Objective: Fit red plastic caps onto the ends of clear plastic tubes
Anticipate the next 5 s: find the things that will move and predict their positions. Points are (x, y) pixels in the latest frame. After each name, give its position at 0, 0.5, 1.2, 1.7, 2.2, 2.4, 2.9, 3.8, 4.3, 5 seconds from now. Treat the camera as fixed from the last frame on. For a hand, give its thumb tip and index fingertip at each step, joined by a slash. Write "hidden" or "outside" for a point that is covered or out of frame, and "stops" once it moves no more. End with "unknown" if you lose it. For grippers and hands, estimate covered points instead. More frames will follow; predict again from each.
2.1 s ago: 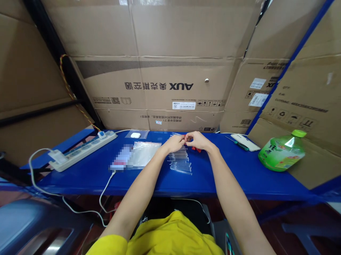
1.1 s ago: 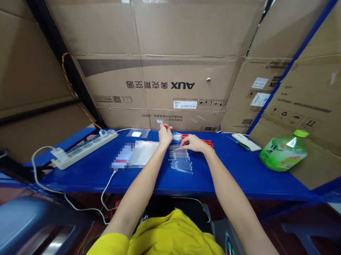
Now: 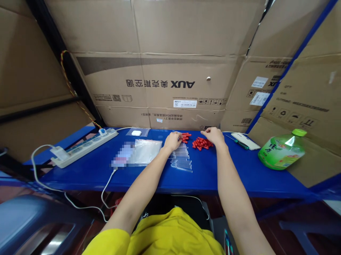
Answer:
red plastic cap: hidden hidden hidden hidden (176, 128) (176, 129) (157, 119) hidden hidden hidden
left hand: (181, 140)/(182, 139) (182, 137)/(183, 135) (182, 125)/(178, 128) (181, 124)/(175, 134) (178, 119)/(174, 129) (178, 119)/(173, 130) (153, 114)/(153, 123) (186, 137)/(184, 141) (187, 138)/(187, 139) (183, 136)/(186, 138)
right hand: (202, 132)/(205, 135) (203, 134)/(206, 136) (183, 130)/(183, 131) (181, 132)/(181, 135) (180, 132)/(180, 133) (179, 132)/(180, 133) (193, 127)/(192, 129) (185, 130)/(184, 139) (189, 128)/(188, 138) (187, 127)/(186, 139)

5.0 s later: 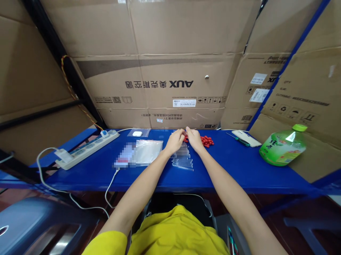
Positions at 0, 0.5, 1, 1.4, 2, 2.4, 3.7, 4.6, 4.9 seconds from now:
clear plastic tube: hidden hidden hidden hidden hidden (177, 125) (178, 132) stops
left hand: (183, 135)/(186, 137) (184, 135)/(187, 138) (184, 135)/(184, 138) (183, 135)/(185, 138) (187, 134)/(189, 136) (182, 127)/(182, 129) (171, 122)/(174, 134) (182, 133)/(180, 131) (183, 133)/(181, 132)
right hand: (187, 126)/(187, 138) (187, 127)/(190, 138) (186, 128)/(188, 138) (187, 127)/(189, 137) (188, 126)/(189, 134) (182, 131)/(182, 135) (183, 135)/(180, 136) (183, 135)/(182, 136) (183, 136)/(184, 139)

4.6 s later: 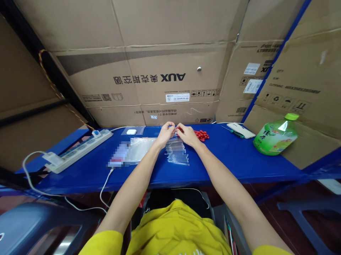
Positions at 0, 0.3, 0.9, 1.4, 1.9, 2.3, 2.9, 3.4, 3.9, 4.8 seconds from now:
left hand: (177, 129)/(175, 126) (177, 129)/(176, 128) (177, 127)/(175, 126) (178, 125)/(175, 126) (176, 124)/(174, 125) (175, 127)/(174, 126) (180, 128)/(174, 135) (181, 131)/(176, 138) (179, 130)/(174, 137) (179, 123)/(171, 132)
right hand: (178, 130)/(177, 132) (178, 132)/(179, 134) (180, 130)/(179, 132) (180, 127)/(179, 129) (180, 127)/(180, 128) (178, 128)/(176, 129) (178, 131)/(178, 134) (179, 133)/(179, 136) (178, 132)/(180, 135) (180, 127)/(184, 129)

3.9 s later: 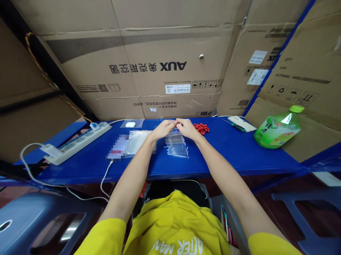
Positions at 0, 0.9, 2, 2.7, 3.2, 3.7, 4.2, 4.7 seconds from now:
clear plastic tube: hidden (178, 118) (174, 125) (174, 127) hidden hidden hidden hidden
red plastic cap: (177, 122) (182, 118) (200, 117) (201, 122) hidden hidden hidden hidden
left hand: (179, 122)/(173, 130) (179, 115)/(170, 125) (177, 126)/(177, 128) (178, 127)/(177, 130) (178, 123)/(179, 130) (163, 113)/(167, 119) (170, 122)/(172, 126) (171, 122)/(173, 123)
right hand: (178, 125)/(180, 128) (180, 120)/(184, 122) (200, 119)/(200, 117) (203, 123)/(201, 123) (180, 126)/(179, 125) (181, 129)/(180, 130) (183, 125)/(183, 124) (183, 122)/(183, 121)

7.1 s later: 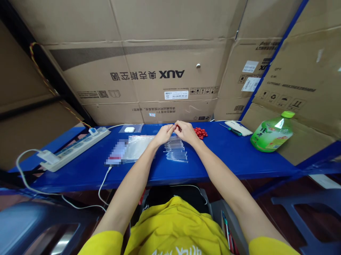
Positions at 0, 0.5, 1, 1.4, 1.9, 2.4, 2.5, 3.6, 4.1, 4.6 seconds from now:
clear plastic tube: (174, 125) (176, 124) (174, 130) (175, 135) hidden hidden hidden hidden hidden hidden
red plastic cap: (178, 126) (179, 124) (193, 116) (192, 129) hidden hidden hidden hidden hidden hidden
red plastic cap: hidden hidden hidden hidden hidden hidden hidden hidden (179, 122) (201, 113)
left hand: (176, 126)/(175, 133) (178, 123)/(175, 130) (178, 129)/(176, 133) (178, 137)/(175, 138) (173, 128)/(172, 132) (167, 129)/(168, 131) (167, 129)/(169, 131) (173, 123)/(172, 132) (174, 121)/(175, 129) (170, 122)/(171, 130)
right hand: (177, 128)/(174, 129) (178, 120)/(179, 123) (191, 118)/(191, 116) (191, 127)/(195, 128) (188, 121)/(188, 122) (181, 130)/(179, 129) (182, 129)/(180, 128) (174, 123)/(177, 130) (177, 115)/(181, 125) (204, 109)/(202, 115)

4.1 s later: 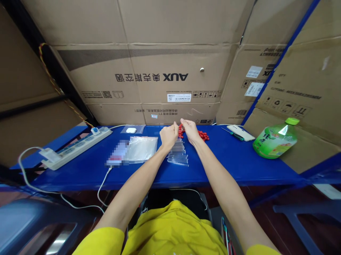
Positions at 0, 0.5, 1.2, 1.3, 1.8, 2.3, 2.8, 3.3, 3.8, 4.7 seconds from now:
red plastic cap: (181, 125) (204, 116) (198, 130) (197, 131) hidden hidden hidden hidden hidden hidden
red plastic cap: hidden hidden hidden hidden hidden hidden hidden (181, 124) (185, 124) (192, 119)
left hand: (176, 123)/(176, 131) (172, 124)/(173, 132) (180, 138)/(179, 139) (180, 139)/(179, 139) (180, 138)/(179, 139) (174, 135)/(176, 137) (171, 132)/(173, 133) (176, 128)/(176, 129) (182, 128)/(182, 134) (177, 126)/(176, 123)
right hand: (180, 118)/(183, 127) (206, 112)/(204, 119) (197, 130)/(199, 131) (197, 130)/(199, 132) (201, 125)/(201, 128) (185, 129)/(183, 127) (185, 127)/(184, 128) (181, 125)/(180, 125) (182, 122)/(184, 122) (188, 118)/(191, 118)

